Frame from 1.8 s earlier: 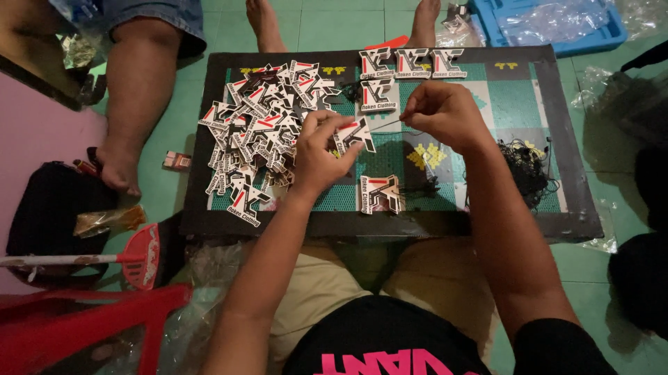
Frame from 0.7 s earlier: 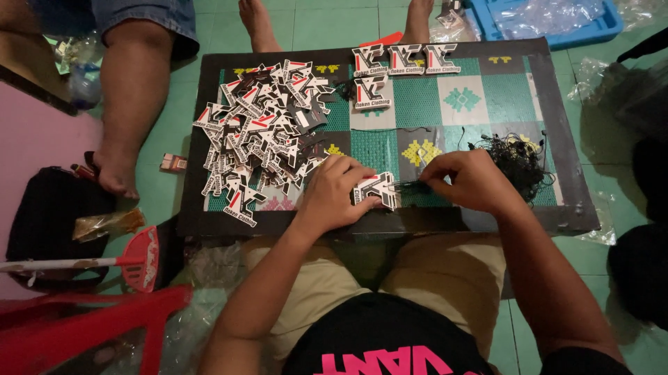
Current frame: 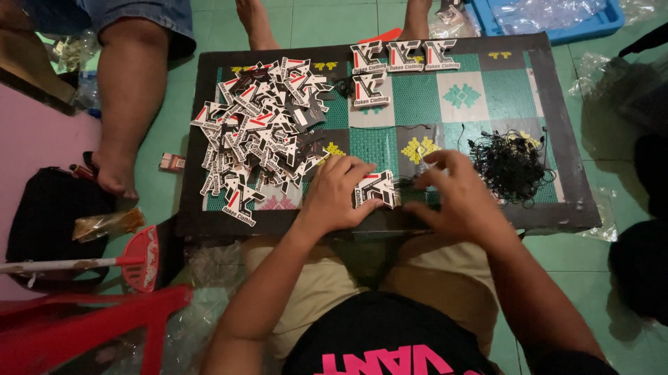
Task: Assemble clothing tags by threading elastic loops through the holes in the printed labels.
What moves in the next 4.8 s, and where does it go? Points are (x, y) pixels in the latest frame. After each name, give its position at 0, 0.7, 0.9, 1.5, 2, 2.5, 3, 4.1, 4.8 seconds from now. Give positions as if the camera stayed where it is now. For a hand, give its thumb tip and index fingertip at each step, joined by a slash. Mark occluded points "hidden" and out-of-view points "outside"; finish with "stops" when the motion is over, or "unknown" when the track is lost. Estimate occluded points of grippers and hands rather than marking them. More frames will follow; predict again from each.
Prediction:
black elastic loop: (373, 127) (373, 127) (373, 127) (373, 127) (373, 127) (373, 127) (373, 127) (368, 125) (376, 141)
left hand: (383, 203)/(374, 167) (381, 203)/(376, 173) (380, 202)/(376, 174) (380, 203)/(375, 175) (379, 202)/(374, 175) (381, 203)/(375, 176) (380, 202)/(375, 174) (373, 208)/(374, 163) (270, 139)/(246, 122)
right hand: (413, 208)/(422, 189) (407, 210)/(416, 205) (413, 203)/(421, 198) (414, 200)/(411, 172) (418, 188)/(419, 178) (420, 182)/(421, 176) (429, 189)/(428, 176) (376, 127)/(385, 127) (390, 138)/(389, 139)

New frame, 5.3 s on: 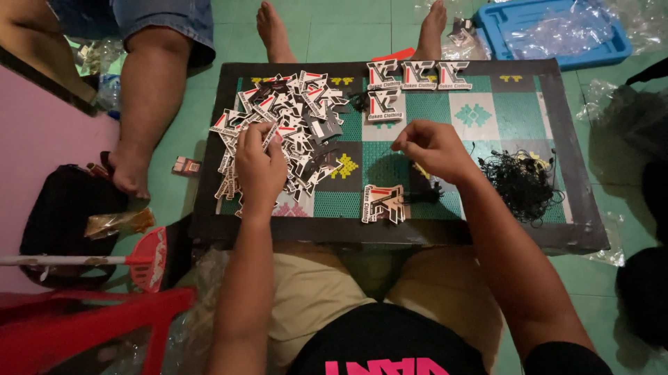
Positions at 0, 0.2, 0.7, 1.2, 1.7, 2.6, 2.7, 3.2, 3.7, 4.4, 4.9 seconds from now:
printed logo clothing tag: (273, 135) (307, 144) (356, 147) (364, 147) (365, 150) (366, 151) (362, 148) (360, 159) (377, 190) (384, 201) (384, 203)
black elastic loop: (388, 153) (386, 156) (383, 135) (384, 150) (381, 154) (386, 150) (384, 152) (398, 160) (413, 186) (417, 195) (416, 195)
left hand: (275, 141)/(273, 128) (305, 149)/(303, 138) (352, 139)/(348, 136) (363, 149)/(351, 146) (365, 153)/(354, 151) (361, 155)/(355, 153) (360, 152)/(353, 150) (354, 155)/(346, 147) (382, 206)/(380, 174) (383, 216)/(382, 187) (386, 223)/(383, 182)
right hand: (402, 145)/(395, 143) (400, 144)/(397, 143) (389, 143)/(391, 140) (388, 151)/(393, 149) (385, 154)/(389, 152) (388, 151)/(388, 151) (390, 152)/(390, 153) (416, 162)/(415, 161) (432, 185)/(432, 183) (436, 199)/(434, 194) (432, 203)/(435, 182)

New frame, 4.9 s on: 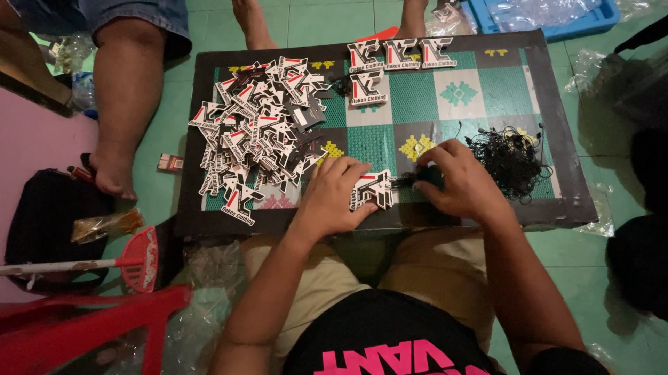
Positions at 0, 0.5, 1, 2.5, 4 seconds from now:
stack of clothing tags with black loops: (373, 192) (373, 192) (383, 187) (377, 177) (378, 166)
left hand: (375, 210)/(370, 168) (374, 207)/(372, 170) (377, 198)/(372, 174) (361, 185)/(362, 165) (361, 183)/(371, 153)
right hand: (421, 186)/(422, 165) (400, 194)/(398, 176) (399, 191)/(399, 183) (400, 183)/(407, 177) (375, 170)/(386, 169)

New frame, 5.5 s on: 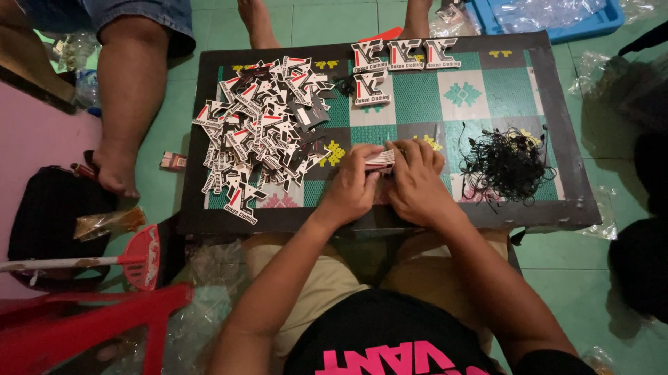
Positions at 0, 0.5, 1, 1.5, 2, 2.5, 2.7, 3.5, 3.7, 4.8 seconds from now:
stack of clothing tags with black loops: (380, 160) (379, 160) (383, 163) (367, 153) (354, 150) (352, 148) (351, 147) (358, 153) (363, 153) (378, 156)
left hand: (374, 173)/(380, 151) (370, 169)/(379, 145) (374, 167)/(397, 142) (356, 159)/(372, 128) (349, 152)/(364, 135) (347, 149)/(362, 130) (345, 147)/(361, 126) (352, 154)/(366, 132) (358, 158)/(372, 135) (372, 155)/(374, 157)
right hand: (394, 186)/(386, 144) (393, 191)/(387, 145) (381, 185)/(372, 149) (378, 174)/(378, 184) (387, 176)/(393, 187) (399, 167)/(390, 179) (404, 164)/(389, 176) (415, 179)/(397, 157) (415, 174)/(406, 160) (384, 163)/(390, 154)

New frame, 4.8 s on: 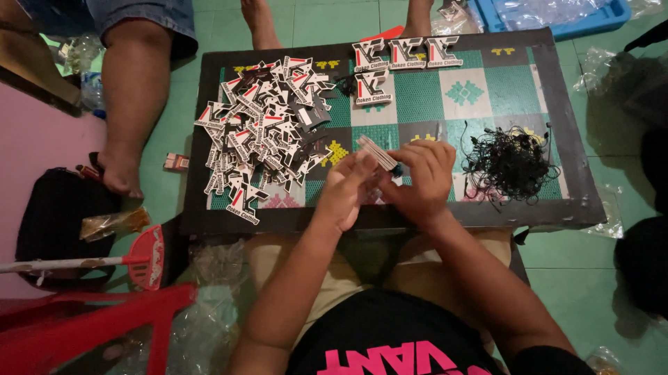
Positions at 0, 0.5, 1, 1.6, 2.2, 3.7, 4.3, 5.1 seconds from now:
stack of clothing tags with black loops: (378, 155) (364, 153) (350, 149) (343, 146) (342, 142) (352, 140) (372, 135) (353, 129)
left hand: (372, 155)/(374, 156) (386, 140)/(376, 164) (376, 138)/(364, 153) (369, 142)/(361, 150) (366, 134)/(359, 139) (377, 171)/(366, 135) (392, 170)/(384, 141) (373, 131)/(364, 115)
right hand: (384, 163)/(390, 153) (377, 164)/(379, 157) (390, 161)/(391, 145) (382, 159)/(383, 159) (388, 168)/(388, 167) (374, 160)/(372, 159) (371, 179)/(363, 171) (372, 169)/(356, 179)

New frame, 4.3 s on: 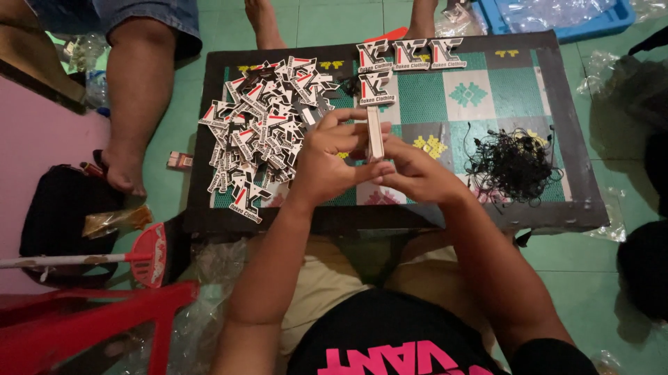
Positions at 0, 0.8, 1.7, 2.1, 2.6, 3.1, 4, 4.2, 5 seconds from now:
stack of clothing tags with black loops: (375, 133) (355, 127) (351, 128) (357, 130) (357, 129) (369, 130) (362, 122) (362, 121) (367, 123)
left hand: (394, 168)/(387, 139) (376, 129)/(366, 113) (374, 124)/(363, 116) (379, 127)/(368, 118) (385, 136)/(373, 119) (397, 166)/(386, 133) (392, 160)/(382, 130) (391, 158)/(380, 129) (394, 154)/(385, 129)
right hand: (373, 177)/(365, 169) (374, 167)/(358, 177) (368, 182)/(369, 202) (366, 189)/(383, 205) (386, 172)/(384, 141) (387, 164)/(398, 126) (379, 153)/(381, 152) (379, 156)/(382, 158) (363, 170)/(363, 164)

